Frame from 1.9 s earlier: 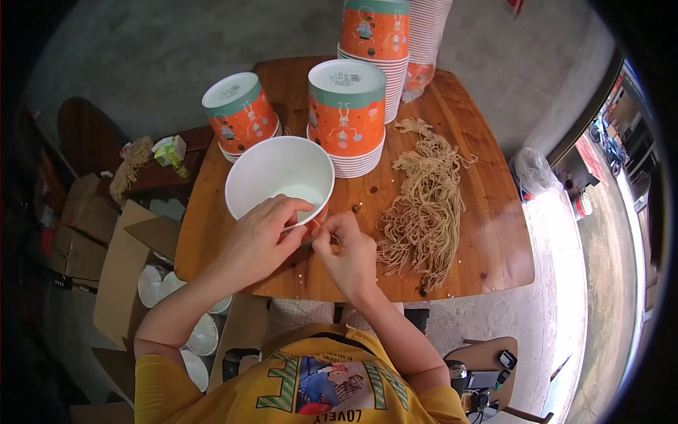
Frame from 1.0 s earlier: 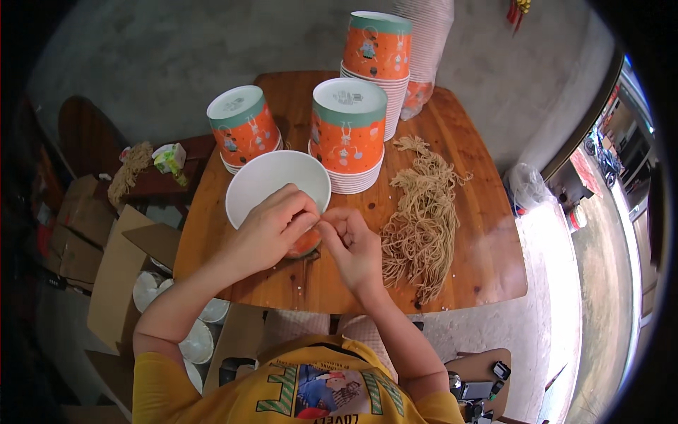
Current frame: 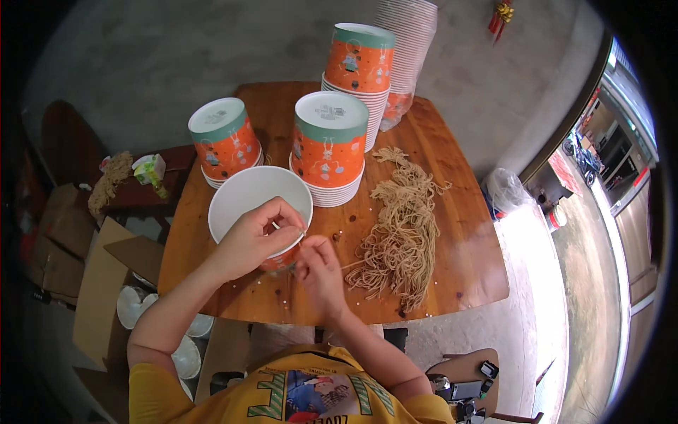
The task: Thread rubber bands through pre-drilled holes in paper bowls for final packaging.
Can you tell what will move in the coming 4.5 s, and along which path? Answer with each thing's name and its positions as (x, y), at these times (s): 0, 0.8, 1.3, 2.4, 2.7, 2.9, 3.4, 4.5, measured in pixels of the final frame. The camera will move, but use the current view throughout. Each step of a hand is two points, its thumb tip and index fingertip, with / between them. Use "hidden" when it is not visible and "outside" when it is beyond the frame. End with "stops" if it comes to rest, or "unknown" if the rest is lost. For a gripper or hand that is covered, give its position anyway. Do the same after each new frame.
tan elastic string: (304, 234) (309, 227) (320, 232) (301, 243) (298, 243) (319, 237) (309, 236) (303, 241)
left hand: (296, 230)/(295, 228) (306, 240)/(309, 243) (308, 236)/(309, 237) (306, 230)/(306, 236) (300, 232)/(304, 229) (301, 236)/(306, 227) (299, 240)/(308, 222) (296, 239)/(294, 232)
right hand: (306, 245)/(305, 246) (309, 212)/(311, 222) (322, 222)/(323, 223) (304, 251)/(309, 248) (308, 252)/(306, 245) (338, 233)/(334, 222) (313, 243)/(316, 237) (307, 248)/(314, 243)

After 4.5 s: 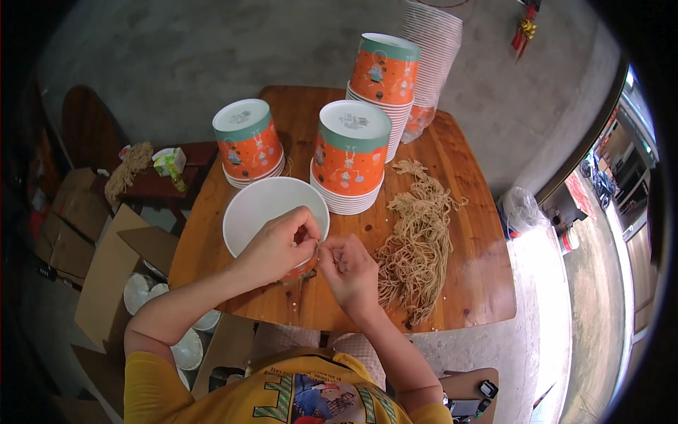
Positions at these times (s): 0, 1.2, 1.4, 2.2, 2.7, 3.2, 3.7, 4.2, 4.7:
left hand: (312, 243)/(310, 236) (320, 239)/(320, 226) (320, 239)/(320, 226) (313, 237)/(315, 230) (313, 243)/(313, 235) (316, 255)/(313, 241) stops

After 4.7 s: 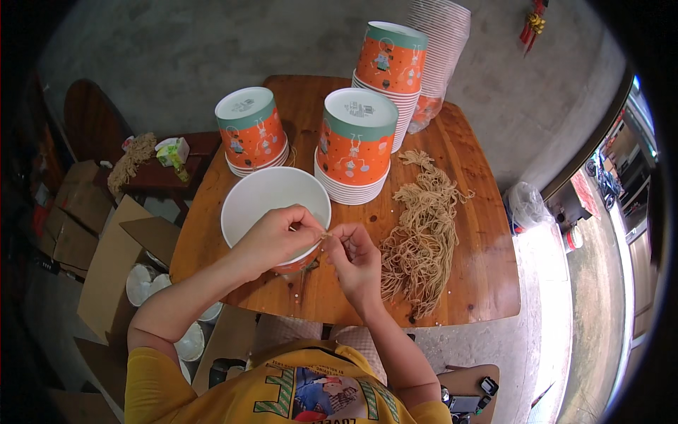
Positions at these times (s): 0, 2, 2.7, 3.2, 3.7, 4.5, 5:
right hand: (327, 239)/(329, 238) (328, 243)/(336, 239) (331, 243)/(336, 241) (329, 243)/(335, 241) (339, 238)/(340, 238) stops

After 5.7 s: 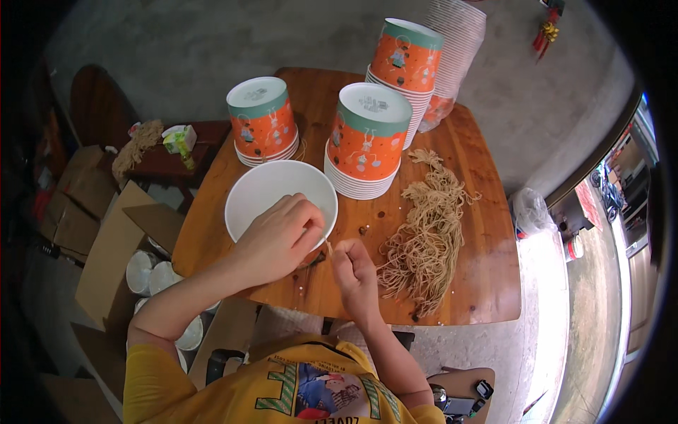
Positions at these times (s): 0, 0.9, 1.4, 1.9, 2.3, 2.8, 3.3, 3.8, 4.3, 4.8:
orange paper bowl with white interior: (281, 207) (272, 189) (276, 182) (291, 180) (293, 170) (296, 183) (290, 205) (290, 200) (279, 201) (277, 204)
tan elastic string: (328, 247) (284, 267) (273, 266) (271, 258) (334, 258) (362, 246) (323, 210) (322, 214) (312, 211) (313, 213)
left hand: (316, 235)/(310, 228) (283, 243)/(289, 246) (271, 219)/(278, 225) (256, 208)/(258, 214) (266, 219)/(267, 221) (300, 226)/(309, 209) (257, 250)/(276, 237) (285, 245)/(290, 232) (292, 243)/(308, 221) (280, 238)/(298, 224)
right hand: (334, 252)/(333, 256) (284, 285)/(285, 280) (278, 288)/(280, 283) (284, 282)/(285, 274) (410, 315)/(397, 320) (455, 278)/(433, 275) (426, 207)/(406, 213) (335, 242)/(324, 241) (327, 244)/(317, 244) (328, 243)/(320, 241)

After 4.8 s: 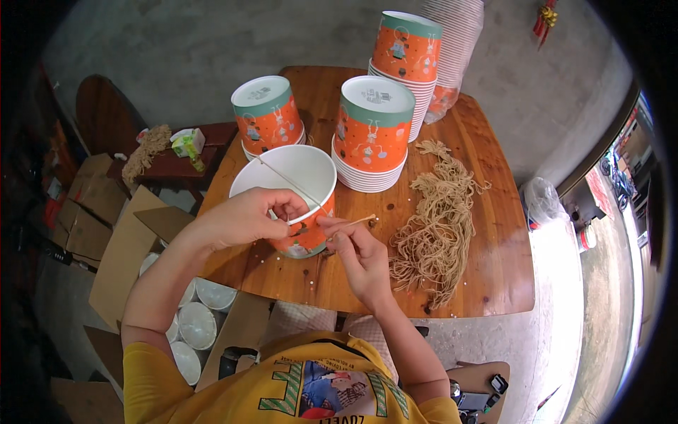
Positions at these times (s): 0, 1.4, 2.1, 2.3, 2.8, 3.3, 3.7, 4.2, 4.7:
tan elastic string: (320, 207) (336, 214) (336, 214) (336, 214) (334, 214) (332, 211) stops
left hand: (288, 232)/(306, 218) (325, 245)/(327, 233) (323, 228)/(318, 225) (327, 236)/(323, 227) (327, 238)/(325, 231) (317, 237)/(314, 225) (316, 239)/(320, 224) (319, 224)/(325, 224) (312, 209)/(307, 210)
right hand: (336, 236)/(328, 234) (336, 252)/(339, 248) (343, 247)/(345, 241) (346, 246)/(348, 241) (338, 243)/(342, 238) (340, 239)/(345, 238) (333, 237)/(341, 234) (330, 236)/(337, 231) (342, 230)/(345, 225)

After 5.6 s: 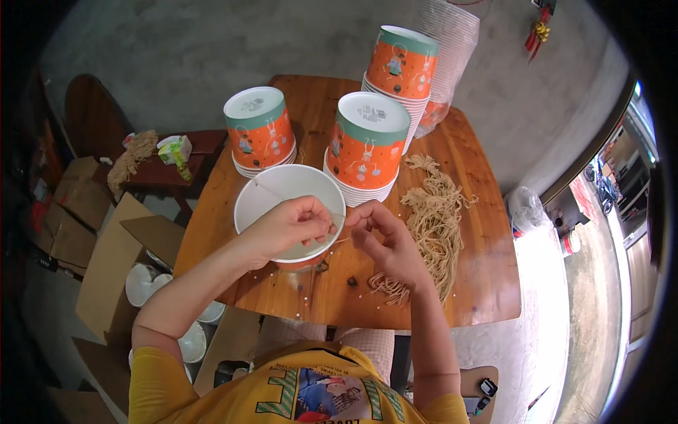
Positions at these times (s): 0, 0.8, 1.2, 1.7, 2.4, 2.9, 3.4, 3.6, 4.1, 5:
tan elastic string: (334, 215) (334, 210) (339, 218) (339, 224) (337, 230) (335, 230) (338, 229) (337, 228) (338, 226) (332, 238)
left hand: (327, 228)/(328, 226) (340, 234)/(338, 239) (338, 233)/(339, 236) (330, 237)/(334, 229) (329, 235)/(327, 230) (329, 232)/(325, 228) (330, 232)/(330, 222) (332, 232)/(332, 215) (334, 231)/(331, 212) (321, 229)/(322, 231)
right hand: (354, 233)/(349, 224) (350, 239)/(354, 226) (337, 252)/(342, 242) (344, 245)/(346, 235) (339, 240)/(346, 237) (338, 242)/(346, 239) (341, 238)/(348, 234) (341, 237)/(349, 229) (347, 238)/(350, 229) (341, 252)/(347, 247)

